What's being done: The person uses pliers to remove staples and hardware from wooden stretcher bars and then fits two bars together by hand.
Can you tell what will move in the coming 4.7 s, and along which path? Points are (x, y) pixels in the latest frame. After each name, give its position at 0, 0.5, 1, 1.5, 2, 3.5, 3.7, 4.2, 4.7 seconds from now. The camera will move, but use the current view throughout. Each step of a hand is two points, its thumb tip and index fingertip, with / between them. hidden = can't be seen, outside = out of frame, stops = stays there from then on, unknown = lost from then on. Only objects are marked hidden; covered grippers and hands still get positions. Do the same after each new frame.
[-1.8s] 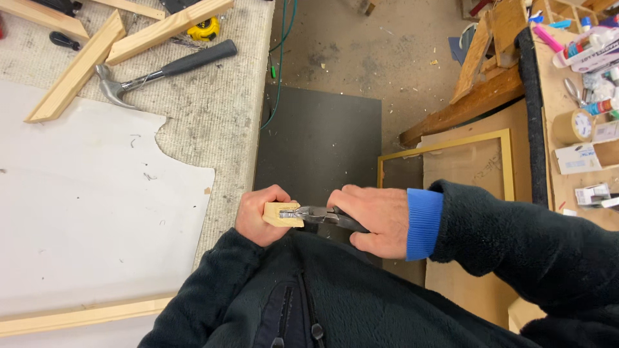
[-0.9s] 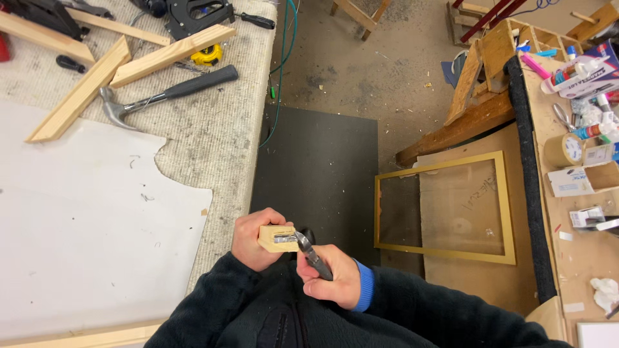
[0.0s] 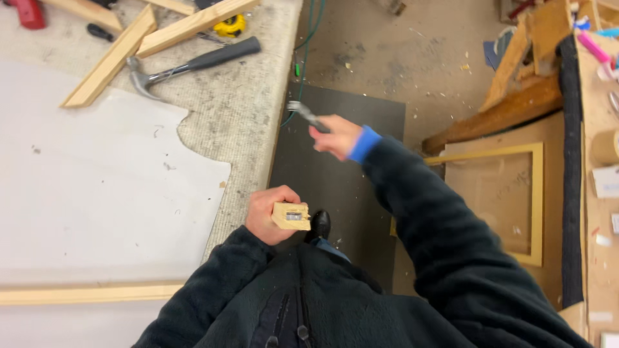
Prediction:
black-handled cutting pliers: (309, 116) (258, 111) (324, 175) (331, 213) (338, 212) (338, 219) (349, 216) (350, 209) (344, 210)
wooden stretcher bar with staples in its end: (291, 217) (295, 216) (293, 218) (292, 215) (292, 207) (302, 207) (298, 209) (298, 212) (303, 214)
right hand: (310, 143)/(321, 147) (272, 119)/(276, 105) (353, 188)/(320, 162) (369, 229)/(356, 221) (357, 201)/(364, 203) (321, 254)/(339, 253) (340, 245)/(345, 239) (375, 234)/(360, 214) (374, 232)/(366, 210)

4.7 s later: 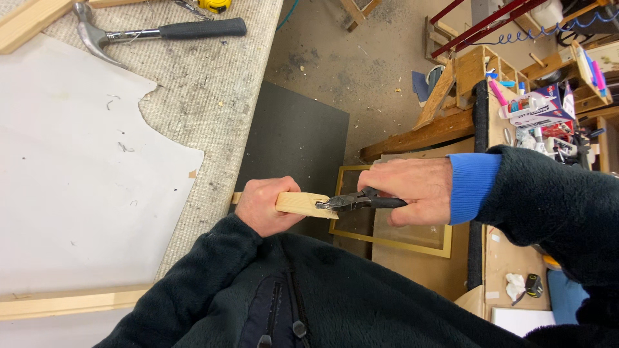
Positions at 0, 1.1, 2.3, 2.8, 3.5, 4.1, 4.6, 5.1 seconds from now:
black-handled cutting pliers: (358, 201) (360, 203) (358, 212) (348, 216) (349, 202) (355, 206) (373, 188) (277, 107)
wooden stretcher bar with staples in its end: (304, 205) (295, 199) (292, 195) (293, 195) (287, 191) (288, 192) (299, 194) (290, 199)
left hand: (310, 208)/(295, 201) (308, 200)/(296, 197) (304, 199)/(295, 195) (301, 197)/(296, 197) (299, 194)/(296, 196) (302, 197)/(293, 195) stops
right hand: (390, 222)/(377, 202) (369, 224)/(363, 208) (387, 235)/(387, 220) (355, 242)/(369, 237) (365, 236)/(358, 221) (368, 218)/(384, 220) (356, 212)/(364, 215) (278, 132)/(273, 126)

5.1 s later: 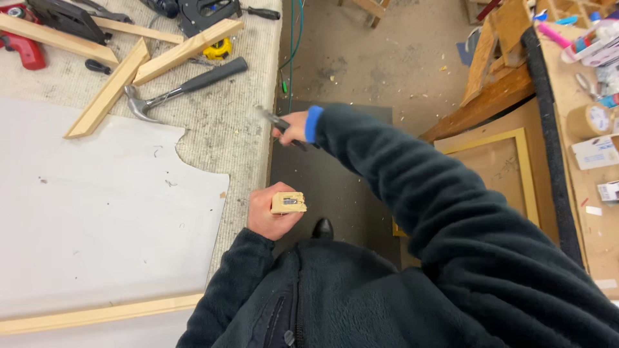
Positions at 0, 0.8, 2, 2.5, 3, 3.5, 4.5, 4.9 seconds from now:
black-handled cutting pliers: (278, 123) (334, 199) (323, 199) (316, 113) (250, 115) (214, 146) (203, 183) (205, 176)
wooden stretcher bar with staples in its end: (288, 203) (265, 217) (285, 199) (288, 202) (291, 207) stops
small metal staple: hidden hidden hidden hidden (233, 105) (197, 122) (178, 164) (139, 158)
left hand: (302, 203)/(296, 199) (300, 198)/(300, 201) (304, 201)/(295, 197) (305, 202)/(297, 198) (309, 204)/(299, 200) (305, 214)/(299, 196) (175, 164)/(169, 161) (135, 165)/(133, 156)
right hand: (282, 145)/(279, 140) (352, 215)/(334, 198) (329, 221)/(342, 214) (301, 134)/(310, 141) (267, 132)/(269, 128) (206, 153)/(210, 157) (206, 195)/(193, 196) (210, 189)/(201, 193)

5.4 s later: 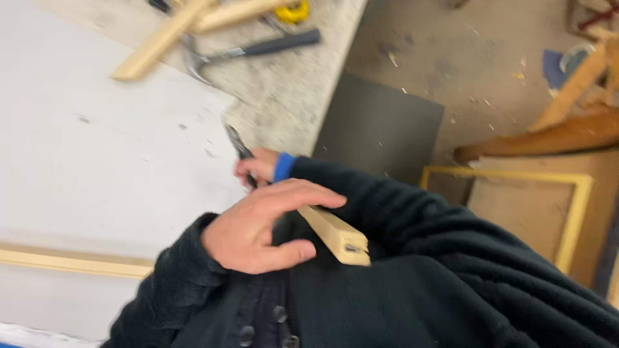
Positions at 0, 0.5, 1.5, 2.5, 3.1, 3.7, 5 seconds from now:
black-handled cutting pliers: (242, 152) (299, 150) (398, 248) (393, 233) (399, 238) (382, 221) (390, 240)
wooden stretcher bar with staples in its end: (336, 235) (330, 244) (344, 231) (342, 222) (342, 219) (343, 216) (349, 218)
left hand: (309, 240)/(333, 197) (356, 261)/(362, 239) (358, 252)/(356, 238) (363, 253)/(357, 237) (361, 251)/(355, 236) (361, 250)/(355, 232) (364, 257)/(355, 237)
right hand: (234, 171)/(239, 177) (290, 168)/(287, 160) (441, 277)/(423, 256) (423, 246)/(428, 240) (434, 258)/(448, 253) (392, 224)/(397, 223) (423, 260)/(436, 263)

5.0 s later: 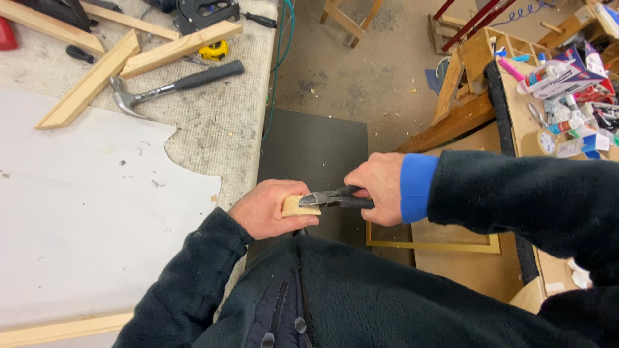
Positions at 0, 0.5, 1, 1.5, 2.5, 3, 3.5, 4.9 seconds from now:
black-handled cutting pliers: (333, 198) (332, 207) (380, 186) (360, 207) (320, 181) (287, 200) (281, 201) (260, 174)
wooden stretcher bar with staples in its end: (300, 206) (299, 206) (298, 205) (293, 203) (298, 194) (299, 204) (282, 221) (295, 199)
left hand: (316, 221)/(305, 209) (316, 226)/(308, 208) (314, 217)/(305, 208) (308, 211)/(305, 209) (302, 199)/(273, 193) (321, 205)/(303, 211) (316, 205)/(310, 206) (313, 198)/(280, 198)
right hand: (362, 208)/(370, 204) (350, 230)/(349, 223) (373, 221)/(381, 209) (382, 230)/(364, 216) (334, 191)/(327, 184) (300, 215)/(275, 205) (297, 213)/(270, 207) (241, 150)/(223, 154)

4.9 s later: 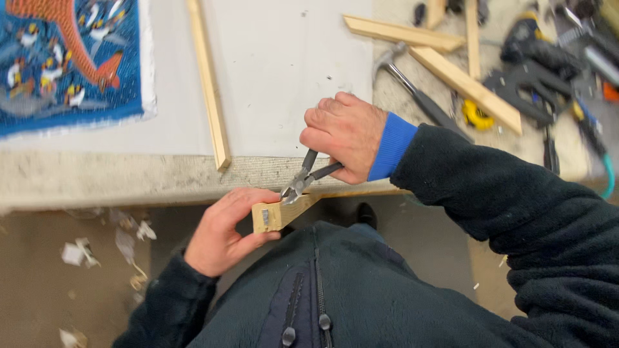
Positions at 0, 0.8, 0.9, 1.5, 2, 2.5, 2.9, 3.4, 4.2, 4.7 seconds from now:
black-handled cutting pliers: (306, 176) (272, 179) (273, 180) (268, 184) (276, 179) (283, 166) (285, 136) (312, 101) (293, 169) (288, 171)
wooden stretcher bar with staples in its end: (279, 213) (281, 211) (281, 211) (274, 211) (279, 214) (286, 204) (294, 206) (292, 206) stops
left hand: (283, 232)/(277, 196) (303, 206)/(283, 187) (301, 206)/(283, 188) (297, 204)/(287, 195) (301, 204)/(294, 200) (305, 199)/(292, 193) (314, 201)/(299, 196) (311, 204)/(305, 202) (310, 202)/(298, 199) (306, 205)/(294, 200)
right hand: (327, 154)/(316, 136) (269, 139)/(257, 135) (264, 145)/(252, 140) (262, 153)/(244, 147) (283, 150)/(270, 143) (300, 146)/(291, 137) (318, 141)/(313, 131) (325, 107)/(320, 88) (311, 139)/(282, 140) (286, 135)/(280, 135)

